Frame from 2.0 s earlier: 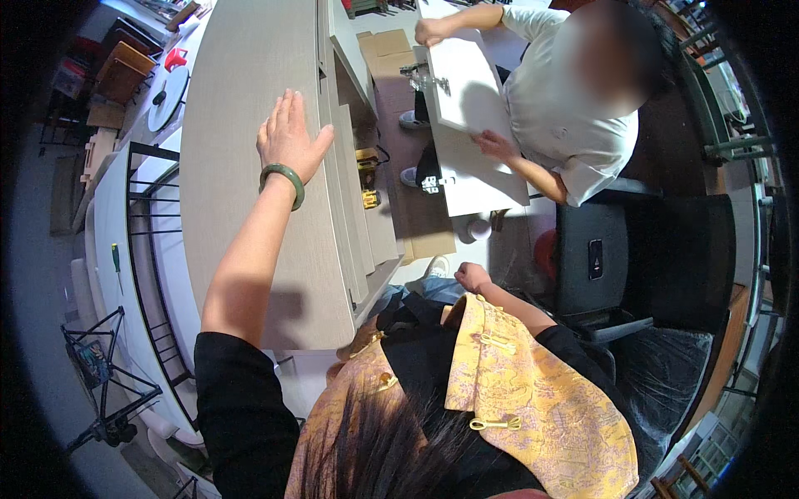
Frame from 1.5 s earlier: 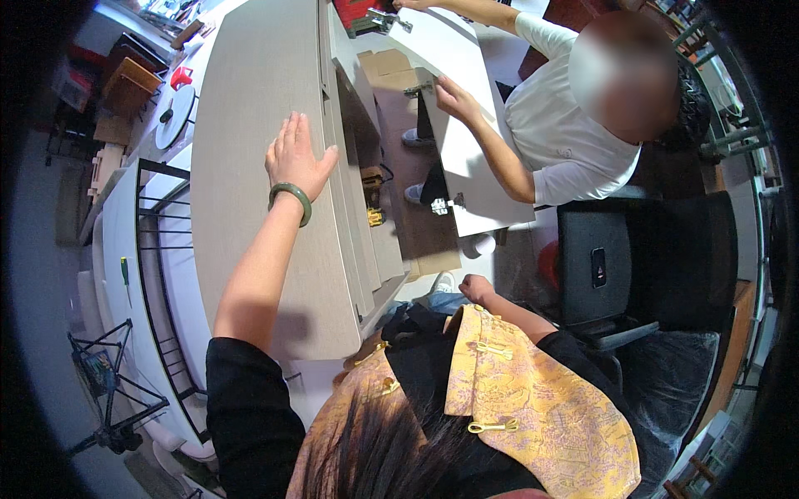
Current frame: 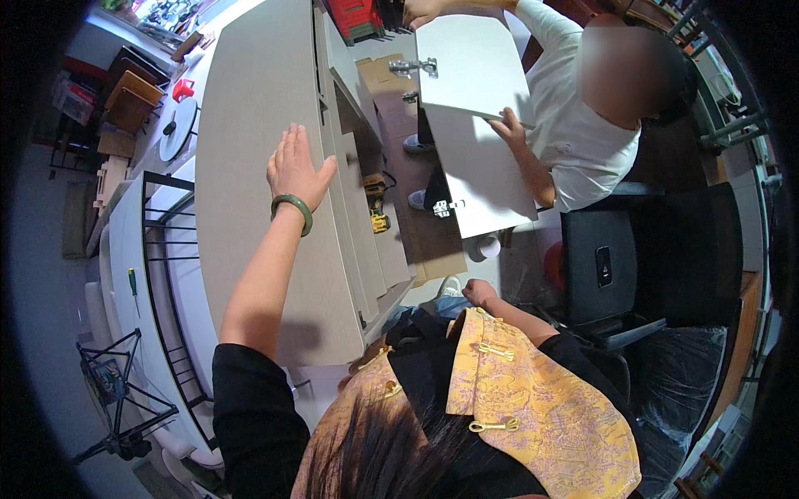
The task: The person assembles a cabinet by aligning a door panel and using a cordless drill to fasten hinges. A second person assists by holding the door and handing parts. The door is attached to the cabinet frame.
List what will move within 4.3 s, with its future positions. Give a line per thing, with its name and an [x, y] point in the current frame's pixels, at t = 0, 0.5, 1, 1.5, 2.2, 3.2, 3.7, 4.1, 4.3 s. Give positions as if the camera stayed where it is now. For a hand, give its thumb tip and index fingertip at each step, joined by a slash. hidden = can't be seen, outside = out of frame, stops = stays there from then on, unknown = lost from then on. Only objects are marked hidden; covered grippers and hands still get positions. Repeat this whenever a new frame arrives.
white door panel with hinges: [472, 66] [472, 66] [472, 66] [472, 66] [457, 103] [441, 56] [444, 83] [451, 103] [449, 104]
left hand: [328, 161]/[299, 127] [331, 158]/[301, 125] [341, 159]/[311, 125] [339, 161]/[311, 126] [318, 200]/[297, 152] stops
right hand: [462, 291]/[466, 292] [455, 288]/[460, 289] [446, 304]/[454, 304] [439, 253]/[443, 251] [431, 188]/[428, 185] [429, 115]/[440, 113] [428, 173]/[433, 169] [422, 198]/[426, 197] [420, 198]/[420, 196]

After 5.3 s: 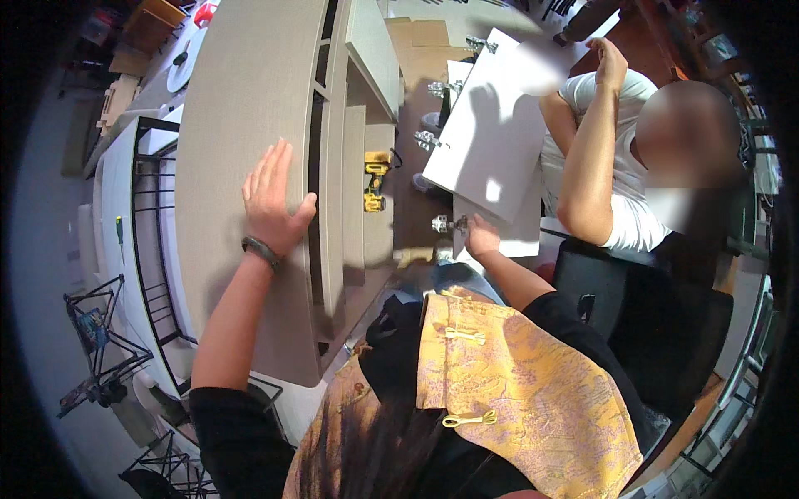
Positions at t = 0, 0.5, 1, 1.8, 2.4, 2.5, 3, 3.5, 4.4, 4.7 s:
left hand: [304, 198]/[287, 146] [305, 194]/[288, 143] [301, 196]/[286, 146] [313, 200]/[286, 150] [303, 198]/[287, 149] [303, 197]/[287, 146] [327, 173]/[308, 128] [336, 138]/[320, 100] stops
right hand: [469, 237]/[470, 226] [468, 264]/[467, 251] [462, 243]/[462, 234] [464, 215]/[467, 201] [459, 268]/[461, 266] [464, 263]/[465, 261] [448, 303]/[453, 301] [441, 314]/[446, 311] [448, 325]/[455, 327] [440, 324]/[447, 326]

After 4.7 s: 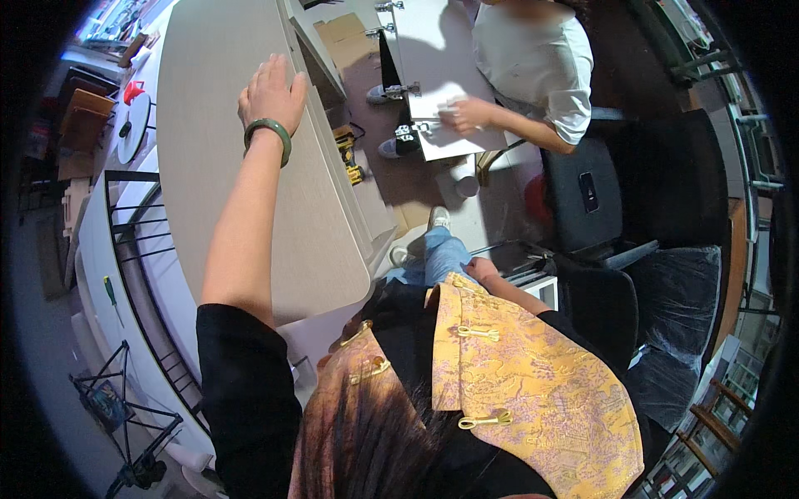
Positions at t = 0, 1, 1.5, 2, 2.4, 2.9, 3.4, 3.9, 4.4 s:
left hand: [298, 76]/[279, 57] [306, 74]/[286, 55] [304, 74]/[282, 55] [309, 78]/[286, 57] [285, 87]/[267, 72] [294, 103]/[277, 78] [290, 106]/[275, 79] [290, 108]/[275, 80] [296, 106]/[276, 77]
right hand: [462, 268]/[469, 269] [465, 265]/[471, 266] [468, 263]/[472, 264] [449, 197]/[450, 185] [470, 187]/[468, 182] [449, 187]/[450, 192] [450, 185]/[451, 191] [449, 188]/[449, 186] [438, 187]/[438, 182]

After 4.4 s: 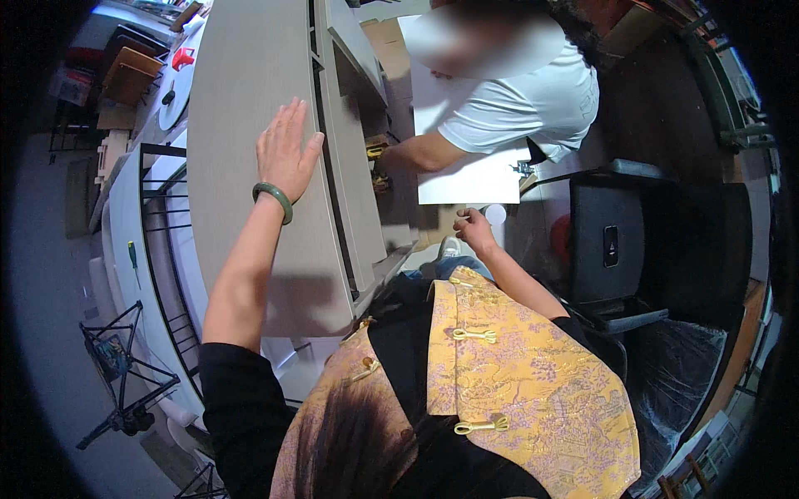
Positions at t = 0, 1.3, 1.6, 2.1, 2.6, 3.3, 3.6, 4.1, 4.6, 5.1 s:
left hand: [317, 136]/[302, 103] [323, 137]/[302, 102] [324, 135]/[305, 105] [217, 310]/[206, 308] [151, 470]/[160, 471] [262, 261]/[252, 198] [306, 175]/[298, 138] [318, 136]/[305, 101] [322, 132]/[310, 95] [334, 128]/[324, 93]
right hand: [456, 222]/[458, 215] [454, 215]/[454, 207] [459, 206]/[458, 201] [342, 221]/[332, 184] [315, 240]/[308, 199] [300, 241]/[290, 202] [295, 241]/[286, 202] [296, 243]/[289, 209] [298, 240]/[292, 211] [299, 234]/[299, 201]

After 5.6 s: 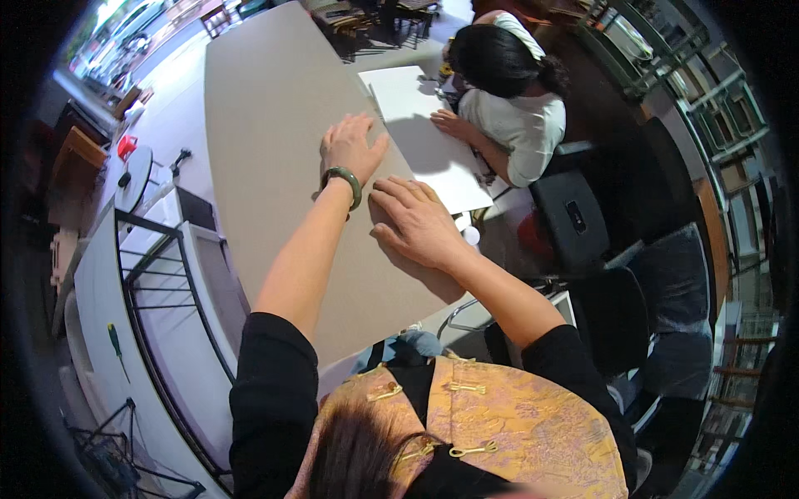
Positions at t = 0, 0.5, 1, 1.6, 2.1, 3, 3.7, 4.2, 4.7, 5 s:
black cordless drill: [181, 158] [181, 158] [181, 158] [181, 158] [181, 158] [181, 158] [182, 146] [154, 82] [171, 49] [147, 103]
left hand: [385, 137]/[370, 117] [282, 269]/[278, 230] [233, 299]/[235, 290] [182, 182]/[184, 184] [143, 152]/[143, 152] [151, 171]/[141, 177] [152, 177]/[141, 183] [152, 90]/[160, 84] [162, 71]/[174, 57] [149, 86]/[152, 81]
right hand: [380, 226]/[379, 191] [421, 197]/[430, 162] [468, 196]/[485, 176] [297, 56]/[293, 52] [169, 104]/[169, 99] [179, 153]/[189, 147] [187, 143]/[193, 138] [159, 74]/[158, 71] [150, 61]/[163, 52] [150, 94]/[155, 96]

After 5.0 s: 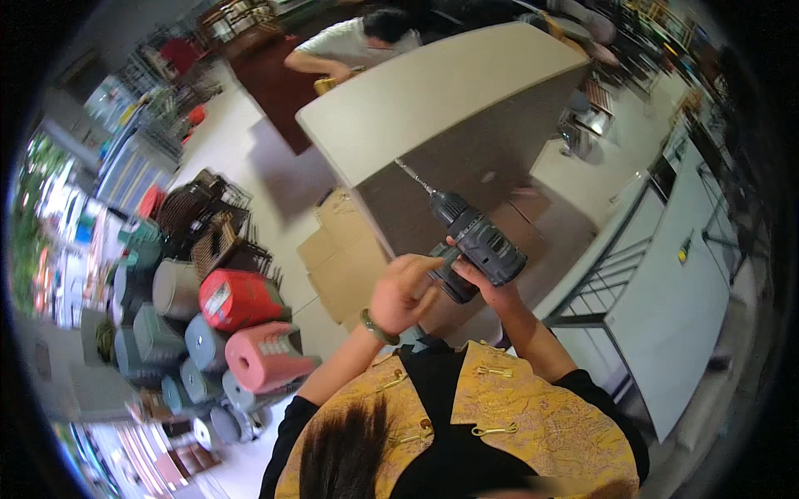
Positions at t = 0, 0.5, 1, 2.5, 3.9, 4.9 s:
black cordless drill: [474, 249] [590, 201] [650, 186] [530, 19] [453, 52] [445, 54]
left hand: [432, 284]/[433, 257] [459, 123]/[460, 117] [517, 71]/[507, 47] [547, 58]/[512, 44] [429, 88]/[426, 89] [429, 89]/[429, 91]
right hand: [452, 266]/[458, 244] [575, 202]/[588, 199] [647, 176]/[651, 176] [529, 25]/[523, 25] [457, 60]/[454, 60] [451, 60]/[449, 62]

